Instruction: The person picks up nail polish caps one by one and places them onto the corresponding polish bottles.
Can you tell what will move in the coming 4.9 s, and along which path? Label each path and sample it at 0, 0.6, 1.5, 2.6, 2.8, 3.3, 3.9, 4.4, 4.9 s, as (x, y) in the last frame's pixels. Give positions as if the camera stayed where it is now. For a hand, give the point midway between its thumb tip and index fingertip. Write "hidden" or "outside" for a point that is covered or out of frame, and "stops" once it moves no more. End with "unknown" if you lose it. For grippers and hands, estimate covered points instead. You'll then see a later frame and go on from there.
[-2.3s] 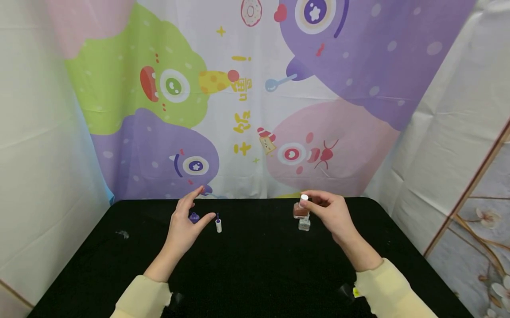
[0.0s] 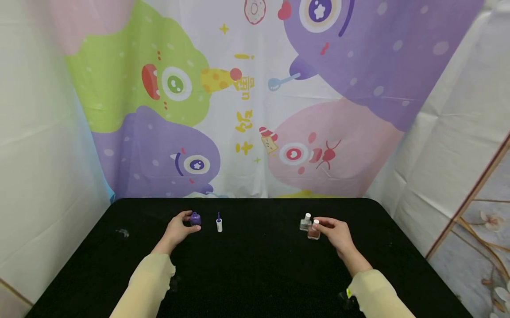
purple nail polish bottle: (195, 219) (196, 220) (195, 224) (199, 228) stops
left hand: (196, 216) (195, 219) (195, 222) (199, 226) stops
right hand: (310, 218) (311, 223) (296, 208) (249, 205) (242, 207) (229, 214) (219, 219) stops

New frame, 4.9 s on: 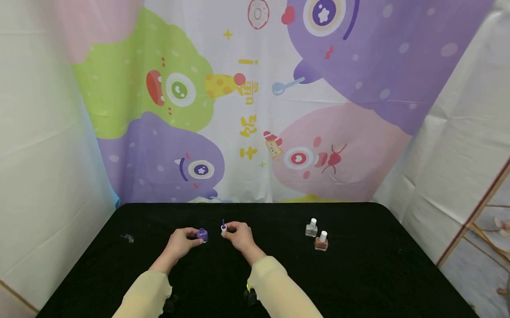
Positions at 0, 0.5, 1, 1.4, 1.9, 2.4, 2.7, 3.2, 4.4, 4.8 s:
purple nail polish bottle: (202, 235) (202, 234) (202, 227) (205, 220) (210, 212) (218, 207) (222, 206) (232, 208) (264, 242) (267, 247)
white cap with purple brush: (224, 230) (234, 225) (249, 214) (261, 203) (276, 191) (289, 185) (293, 187) (297, 190) (298, 208) (300, 214)
left hand: (202, 233) (202, 231) (203, 225) (205, 217) (210, 209) (218, 204) (222, 204) (231, 207) (262, 238) (265, 244)
right hand: (222, 227) (232, 223) (246, 210) (257, 201) (272, 190) (284, 184) (288, 185) (292, 187) (293, 206) (291, 211)

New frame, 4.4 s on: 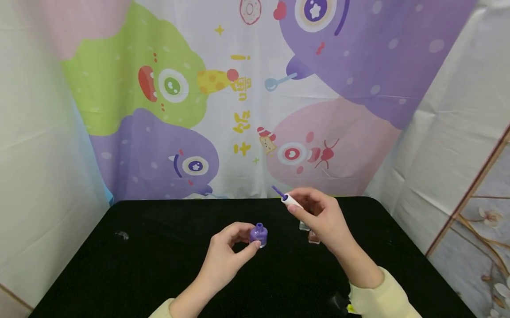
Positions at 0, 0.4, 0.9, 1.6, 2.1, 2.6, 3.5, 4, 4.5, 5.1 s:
purple nail polish bottle: (258, 236) (261, 241) (260, 243) (260, 244) (261, 246) (260, 246) (264, 250) (266, 249) stops
white cap with purple brush: (291, 202) (292, 208) (294, 214) (292, 220) (291, 221) (289, 222) (285, 228) (281, 226) (276, 225) (272, 224)
left hand: (256, 232) (259, 237) (258, 239) (258, 241) (259, 242) (259, 243) (263, 246) (264, 245) stops
right hand: (286, 200) (284, 205) (283, 212) (281, 220) (281, 221) (279, 222) (276, 227) (273, 226) (269, 225) (266, 225)

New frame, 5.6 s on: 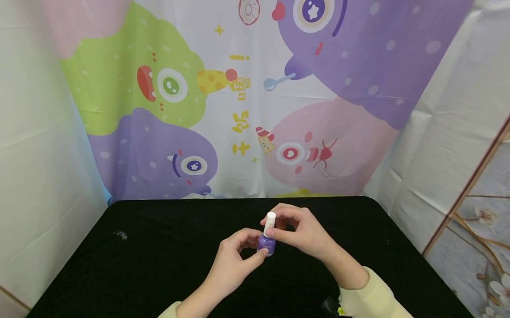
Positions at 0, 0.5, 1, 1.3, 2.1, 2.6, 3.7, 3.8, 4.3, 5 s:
right hand: (263, 226) (264, 227) (263, 226) (263, 227) (261, 218) (264, 215) (265, 218) (265, 218) (265, 217) (264, 210)

